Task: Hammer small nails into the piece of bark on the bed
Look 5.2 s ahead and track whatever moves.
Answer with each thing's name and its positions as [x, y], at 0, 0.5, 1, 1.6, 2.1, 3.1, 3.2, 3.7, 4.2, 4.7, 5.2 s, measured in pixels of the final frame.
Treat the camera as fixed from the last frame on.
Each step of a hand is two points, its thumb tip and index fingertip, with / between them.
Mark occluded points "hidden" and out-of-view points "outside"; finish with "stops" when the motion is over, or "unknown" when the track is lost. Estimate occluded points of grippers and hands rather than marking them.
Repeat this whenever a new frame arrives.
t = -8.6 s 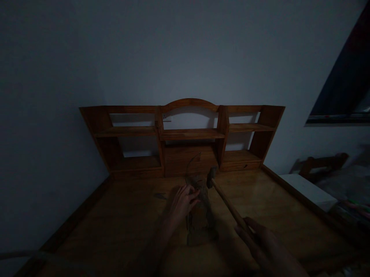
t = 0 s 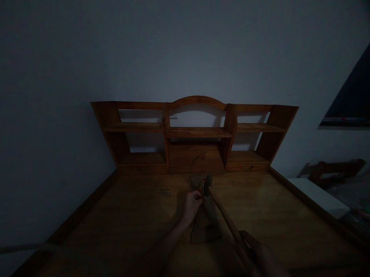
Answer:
wooden-handled hammer: hidden hidden [231, 213] [223, 210] [225, 208] [223, 203] [222, 204] [220, 202] [223, 204] [220, 213] [225, 207]
left hand: [203, 199]/[204, 199] [200, 195]/[201, 194] [203, 194]/[205, 194] [201, 196]/[204, 198] [200, 195]/[203, 194] [201, 193]/[204, 192] [201, 193]/[204, 193] [201, 194]/[203, 196] [199, 194]/[203, 194] [196, 197]/[201, 196] [201, 198]/[204, 197]

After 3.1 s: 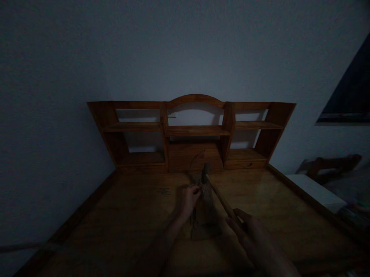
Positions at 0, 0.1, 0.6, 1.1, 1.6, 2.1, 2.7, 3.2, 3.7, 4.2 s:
wooden-handled hammer: [222, 200] [221, 201] [219, 199] [222, 201] [220, 210] [224, 204] [225, 209] [222, 209] [219, 205] [219, 199]
left hand: [201, 191]/[204, 190] [201, 191]/[204, 191] [200, 192]/[203, 194] [199, 192]/[202, 192] [196, 195]/[201, 194] [201, 196]/[203, 195] stops
right hand: [229, 217]/[227, 219] [228, 218]/[226, 220] [225, 217]/[225, 218] [229, 219]/[229, 223] [229, 229]/[227, 232] [235, 228]/[232, 226] [237, 234]/[235, 226] [233, 236]/[233, 228] [229, 228]/[227, 226] [226, 219]/[225, 223]

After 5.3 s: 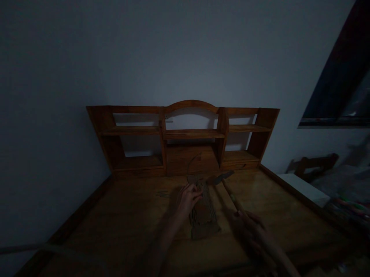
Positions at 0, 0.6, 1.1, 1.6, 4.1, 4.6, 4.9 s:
small metal nail: hidden hidden [164, 191] [170, 178] [203, 200] stops
left hand: [201, 198]/[203, 193] [204, 199]/[206, 193] [167, 185]/[164, 189] [175, 178]/[174, 180] [204, 199]/[203, 201] stops

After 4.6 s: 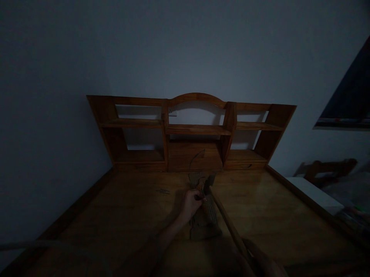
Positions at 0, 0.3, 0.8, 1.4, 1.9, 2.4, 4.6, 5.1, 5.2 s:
wooden-handled hammer: hidden hidden [251, 203] [231, 204] [229, 205] [232, 203] hidden hidden hidden

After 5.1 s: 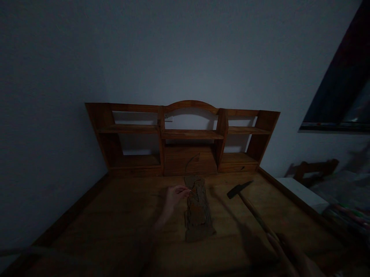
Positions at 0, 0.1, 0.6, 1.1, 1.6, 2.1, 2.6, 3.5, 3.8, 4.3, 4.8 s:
wooden-handled hammer: hidden hidden [246, 213] [237, 208] [222, 206] [223, 206] [229, 204] [231, 202] [229, 206] [225, 207] [227, 202]
small metal nail: [190, 191] [196, 194] [199, 198] [200, 201] [200, 202] [200, 202] [201, 203] [201, 204] [201, 202] [199, 202] [199, 199]
left hand: [188, 189]/[188, 190] [195, 193]/[194, 194] [199, 199]/[199, 200] [200, 201]/[198, 203] [198, 202]/[197, 205] [200, 202]/[199, 204] [202, 203]/[200, 204] [202, 203]/[200, 204] [201, 202]/[200, 203] [199, 202]/[198, 204] [199, 199]/[199, 198]

